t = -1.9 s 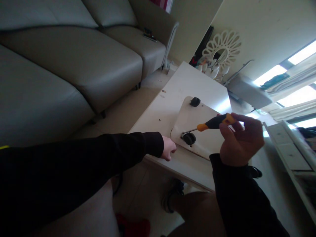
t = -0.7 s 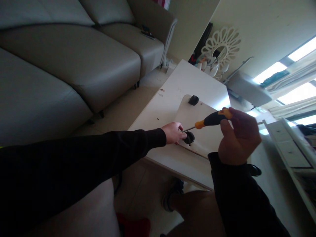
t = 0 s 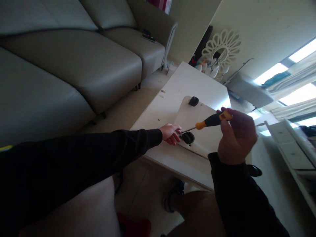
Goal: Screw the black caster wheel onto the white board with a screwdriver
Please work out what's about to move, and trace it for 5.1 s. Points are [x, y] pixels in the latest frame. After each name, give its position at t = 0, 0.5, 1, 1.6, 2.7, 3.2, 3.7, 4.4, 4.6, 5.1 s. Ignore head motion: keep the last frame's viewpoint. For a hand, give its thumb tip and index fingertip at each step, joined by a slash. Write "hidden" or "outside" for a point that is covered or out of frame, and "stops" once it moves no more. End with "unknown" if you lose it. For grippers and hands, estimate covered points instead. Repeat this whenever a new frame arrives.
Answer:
right hand: [219, 121]/[230, 111] [213, 122]/[227, 110] [211, 123]/[226, 111] [211, 123]/[226, 115] [211, 124]/[230, 114] [209, 124]/[227, 116] [215, 124]/[228, 113] [218, 125]/[227, 115] [212, 124]/[225, 114] [216, 124]/[233, 112]

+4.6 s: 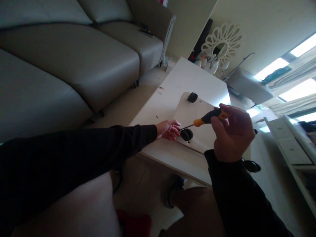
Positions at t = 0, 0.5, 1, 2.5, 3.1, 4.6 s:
right hand: [210, 118]/[223, 108] [214, 119]/[232, 106] [214, 119]/[230, 107] [208, 119]/[225, 108] [207, 119]/[226, 110] [206, 119]/[227, 110]

